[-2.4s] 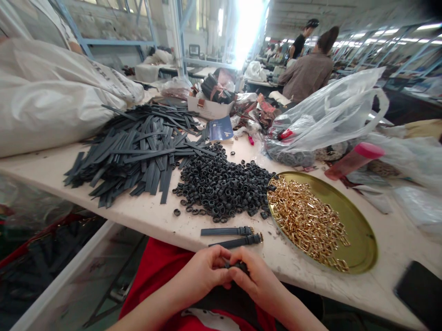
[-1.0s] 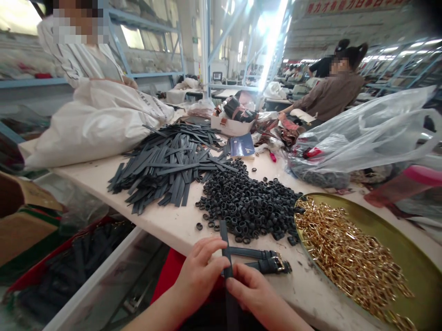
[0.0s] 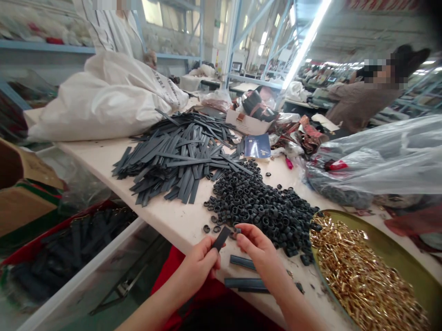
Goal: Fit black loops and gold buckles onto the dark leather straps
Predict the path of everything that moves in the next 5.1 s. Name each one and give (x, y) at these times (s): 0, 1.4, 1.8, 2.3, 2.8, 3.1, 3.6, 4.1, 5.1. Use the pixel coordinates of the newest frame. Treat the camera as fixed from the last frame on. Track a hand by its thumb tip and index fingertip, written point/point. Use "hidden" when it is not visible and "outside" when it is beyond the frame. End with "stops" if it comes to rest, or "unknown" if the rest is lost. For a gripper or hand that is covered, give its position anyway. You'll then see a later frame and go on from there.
dark leather strap: (219, 243) (242, 261) (246, 272) (280, 301) (281, 287) (271, 265) (293, 264) (270, 274) (269, 281)
small black loop: (237, 231) (255, 260) (252, 273) (283, 302) (271, 286) (276, 280) (283, 269) (263, 279) hidden
gold buckle: hidden hidden hidden hidden hidden hidden (324, 284) (284, 289) (264, 278)
left hand: (220, 250)/(221, 254) (241, 258)/(247, 272) (252, 281)/(253, 296) (285, 316)/outside (281, 297)/(274, 274) (273, 268)/(269, 278) (297, 279)/(290, 283) (275, 288)/(275, 292) (268, 293)/(272, 296)
right hand: (237, 235)/(236, 229) (261, 261)/(254, 250) (256, 276)/(251, 267) (293, 303)/(284, 295) (282, 287)/(280, 284) (339, 257)/(340, 261) (335, 281)/(325, 288) (281, 301)/(277, 275) (269, 275)/(264, 274)

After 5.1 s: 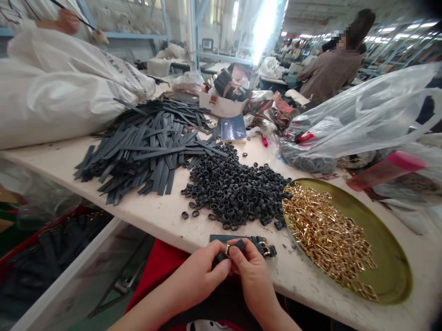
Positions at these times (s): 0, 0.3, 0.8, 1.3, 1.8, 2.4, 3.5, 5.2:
dark leather strap: (231, 251) (232, 255) (233, 266) (230, 267) (216, 240) (227, 264) (217, 266) (236, 284)
gold buckle: (227, 249) (224, 257) (224, 268) (222, 267) hidden hidden (226, 261) (252, 274)
small black loop: hidden hidden hidden hidden (233, 225) (234, 264) (229, 270) hidden
left hand: (229, 261)/(234, 263) (230, 261)/(227, 273) (228, 274)/(228, 284) (229, 275)/(216, 283) (217, 241)/(216, 250) (229, 270)/(232, 276) (226, 268)/(223, 265) (239, 291)/(233, 285)
right hand: (230, 246)/(229, 245) (234, 251)/(231, 259) (240, 259)/(235, 270) (224, 273)/(230, 275) (236, 226)/(234, 230) (235, 261)/(232, 256) (229, 270)/(226, 267) (243, 274)/(234, 273)

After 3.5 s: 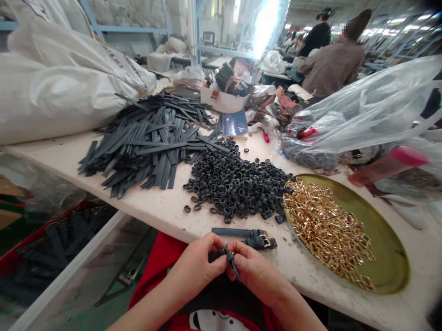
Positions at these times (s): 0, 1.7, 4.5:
dark leather strap: (220, 255) (237, 272) hidden
gold buckle: (229, 250) (253, 262) hidden
left hand: (229, 257)/(225, 254) (241, 277)/(235, 273) (156, 175)/(152, 174)
right hand: (231, 257)/(228, 256) (245, 262)/(236, 262) (239, 238)/(239, 227)

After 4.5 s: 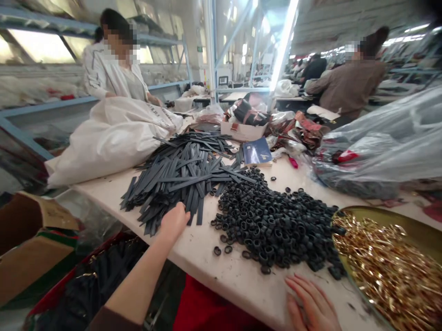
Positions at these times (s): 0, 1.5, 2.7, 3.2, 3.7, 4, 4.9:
dark leather strap: hidden (256, 306) (285, 306) (279, 293) (282, 307) (276, 311) (287, 328)
small black loop: hidden (258, 303) hidden (274, 298) (276, 312) hidden hidden
gold buckle: hidden hidden hidden (305, 311) (294, 314) (291, 302) (280, 329)
left hand: (188, 212)/(184, 209) (257, 317)/outside (286, 315)/(281, 330) (290, 304)/(288, 309) (292, 322)/(292, 327) (272, 317)/outside outside
right hand: (289, 301)/(287, 284) (259, 309)/(259, 300) (372, 274)/(374, 283) (310, 308)/(301, 317) (297, 307)/(292, 325) (295, 299)/(291, 297) (294, 329)/outside

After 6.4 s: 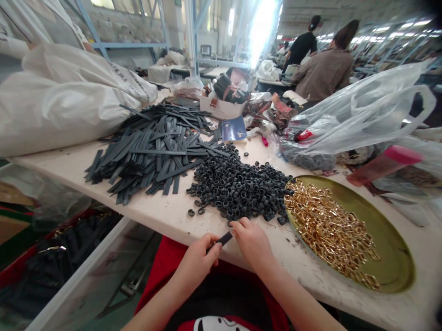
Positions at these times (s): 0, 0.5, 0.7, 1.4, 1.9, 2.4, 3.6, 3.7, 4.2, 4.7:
dark leather strap: (222, 241) (225, 235) (226, 235) (233, 256) (224, 253) (230, 259) (245, 230) (246, 229) (250, 232) (250, 232)
gold buckle: hidden hidden hidden (226, 251) (236, 247) (243, 257) hidden hidden (274, 240) (274, 240)
small black loop: (231, 223) (232, 234) (232, 236) (233, 254) (231, 255) hidden hidden hidden (268, 238) (268, 238)
dark leather strap: hidden hidden hidden hidden hidden hidden hidden hidden (167, 238) (184, 244)
left hand: (221, 244)/(222, 246) (226, 237)/(224, 246) (226, 235)/(225, 244) (231, 256)/(230, 244) (230, 253)/(228, 255) (236, 265)/(237, 257) (177, 171)/(180, 171) (177, 171)/(179, 171) (176, 225)/(182, 217) (191, 238)/(197, 241)
right hand: (235, 229)/(231, 229) (232, 226)/(232, 228) (232, 230)/(231, 231) (241, 244)/(238, 255) (233, 249)/(235, 255) (233, 254)/(233, 257) (264, 233)/(267, 227) (266, 234)/(268, 228) (188, 216)/(187, 216) (207, 210)/(208, 213)

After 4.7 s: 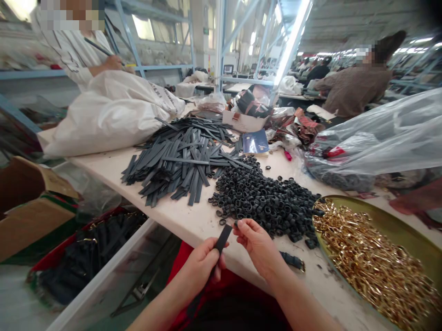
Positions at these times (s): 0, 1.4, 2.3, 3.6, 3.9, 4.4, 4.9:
dark leather strap: (215, 253) (244, 238) (268, 257) (263, 265) (268, 265) (263, 263) (267, 275)
gold buckle: hidden hidden hidden (268, 259) (263, 262) (255, 266) (258, 273)
left hand: (223, 248)/(227, 251) (245, 238)/(244, 252) (270, 260)/(257, 274) (263, 270)/(264, 283) (265, 277)/(262, 283) (262, 268)/(256, 278) (263, 276)/(260, 291)
right hand: (238, 221)/(237, 225) (300, 240)/(296, 239) (334, 226)/(335, 225) (273, 257)/(260, 251) (266, 268)/(261, 264) (265, 258)/(262, 269) (262, 275)/(265, 280)

